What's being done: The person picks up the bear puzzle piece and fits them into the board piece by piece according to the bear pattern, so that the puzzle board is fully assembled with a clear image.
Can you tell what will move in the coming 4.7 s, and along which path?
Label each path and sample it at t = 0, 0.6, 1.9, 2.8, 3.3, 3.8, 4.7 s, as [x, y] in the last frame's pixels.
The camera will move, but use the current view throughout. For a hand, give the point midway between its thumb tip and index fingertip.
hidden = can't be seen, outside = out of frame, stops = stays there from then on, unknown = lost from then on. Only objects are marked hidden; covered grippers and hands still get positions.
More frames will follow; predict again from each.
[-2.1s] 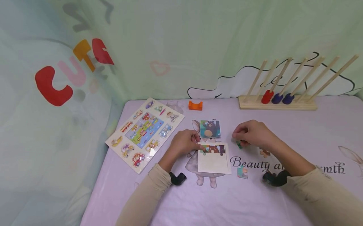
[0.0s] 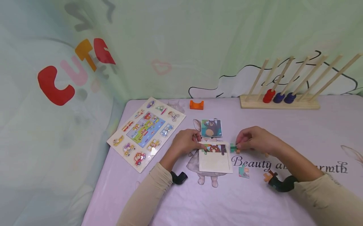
green and teal jigsaw piece: [234, 148] [220, 152] [206, 155] stops
right hand: [244, 146] [231, 150] [218, 153] stops

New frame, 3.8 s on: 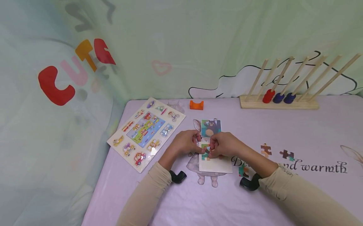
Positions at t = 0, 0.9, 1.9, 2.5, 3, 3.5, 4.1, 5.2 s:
brown and orange jigsaw piece: [266, 149] [266, 149] [266, 149] [266, 150] [266, 150] [266, 151] [244, 152] [215, 156]
right hand: [218, 153] [220, 153] [253, 140] [271, 145] [272, 149] [273, 146] [252, 148] [224, 150]

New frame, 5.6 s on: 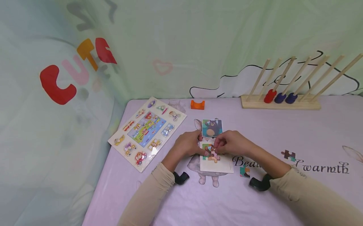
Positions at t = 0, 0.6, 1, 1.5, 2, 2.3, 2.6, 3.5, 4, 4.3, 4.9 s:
right hand: [223, 150] [223, 151] [225, 149] [226, 152] [226, 153] [226, 153] [226, 153] [225, 153] [226, 153] [230, 153] [255, 144]

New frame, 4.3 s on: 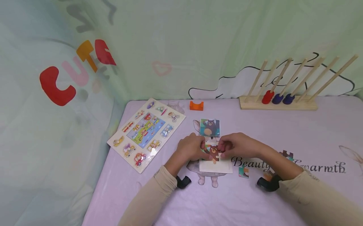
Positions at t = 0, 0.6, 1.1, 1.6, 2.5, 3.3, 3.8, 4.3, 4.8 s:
dark brown and teal jigsaw piece: [287, 155] [287, 155] [287, 155] [286, 154] [286, 154] [278, 151] [253, 154] [238, 156] [223, 155]
right hand: [229, 153] [253, 144] [274, 146] [287, 152] [290, 154] [278, 148] [256, 152] [242, 154] [232, 154]

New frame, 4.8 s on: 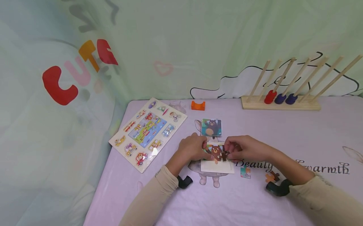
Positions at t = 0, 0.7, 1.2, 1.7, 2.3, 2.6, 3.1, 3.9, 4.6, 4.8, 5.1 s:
right hand: [234, 154] [233, 154] [234, 150] [235, 152] [235, 152] [236, 153] [237, 154] [237, 154] [249, 166] [251, 168] [252, 171]

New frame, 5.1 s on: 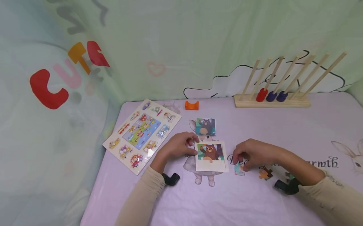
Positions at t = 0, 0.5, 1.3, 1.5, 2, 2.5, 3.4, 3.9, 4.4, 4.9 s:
teal corner jigsaw piece: [239, 169] [239, 162] [233, 158] [229, 161] [218, 157] [207, 158] [202, 161] stops
right hand: [246, 168] [247, 162] [244, 159] [239, 159] [225, 154] [215, 155] [211, 156] stops

